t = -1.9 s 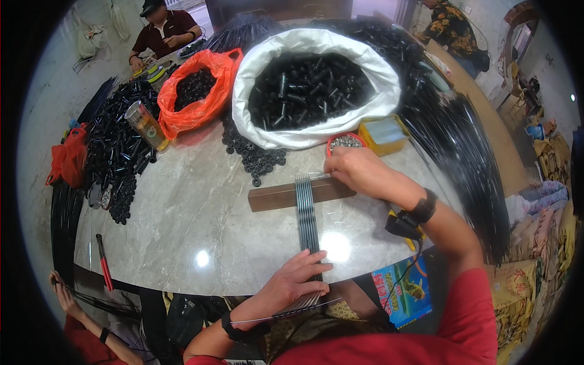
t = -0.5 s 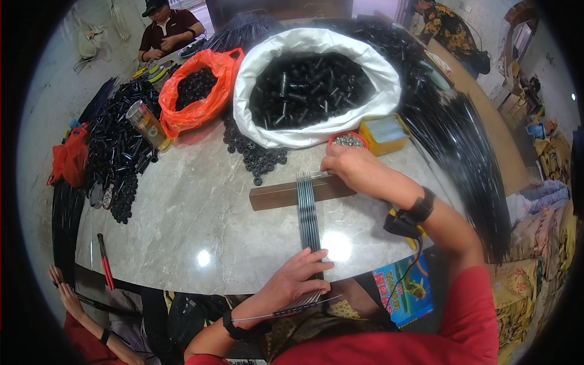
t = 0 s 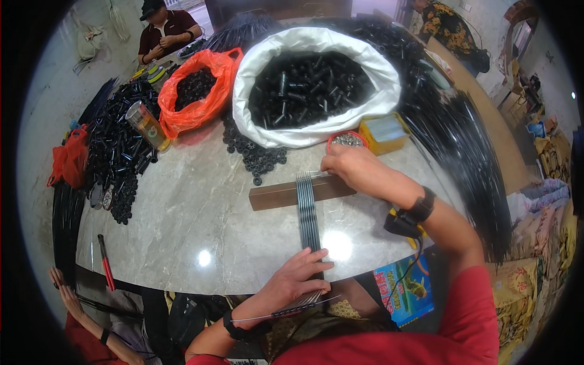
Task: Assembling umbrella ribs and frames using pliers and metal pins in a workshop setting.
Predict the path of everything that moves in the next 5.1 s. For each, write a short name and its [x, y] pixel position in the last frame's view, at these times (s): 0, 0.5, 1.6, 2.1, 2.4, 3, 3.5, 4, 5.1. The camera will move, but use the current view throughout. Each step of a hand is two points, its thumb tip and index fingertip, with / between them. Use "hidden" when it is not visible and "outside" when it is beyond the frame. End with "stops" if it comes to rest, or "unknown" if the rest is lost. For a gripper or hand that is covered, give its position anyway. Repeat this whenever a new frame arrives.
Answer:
bundle of black umbrella ribs: [311, 239] [311, 239] hidden hidden hidden [310, 240] [311, 238] [312, 235] [212, 336]
thin metal wire: [313, 175] [311, 177] [306, 179] [305, 180] [302, 180] [300, 181] [292, 183] hidden hidden
right hand: [332, 170]/[330, 169] [333, 169]/[326, 167] [331, 168]/[328, 167] [334, 167]/[328, 164] [334, 167]/[331, 166] [334, 165]/[328, 164] [325, 167]/[317, 165] [317, 183]/[293, 171] [366, 347]/[351, 330]

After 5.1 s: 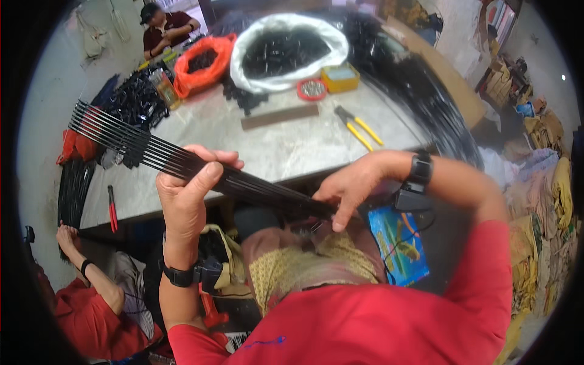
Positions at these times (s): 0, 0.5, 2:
bundle of black umbrella ribs: [203, 171] [310, 221] [315, 193]
left hand: [218, 166]/[215, 158] [309, 246]/[311, 236] [323, 232]/[329, 228]
right hand: [336, 230]/[324, 222] [392, 233]/[390, 225] [312, 250]/[282, 233]

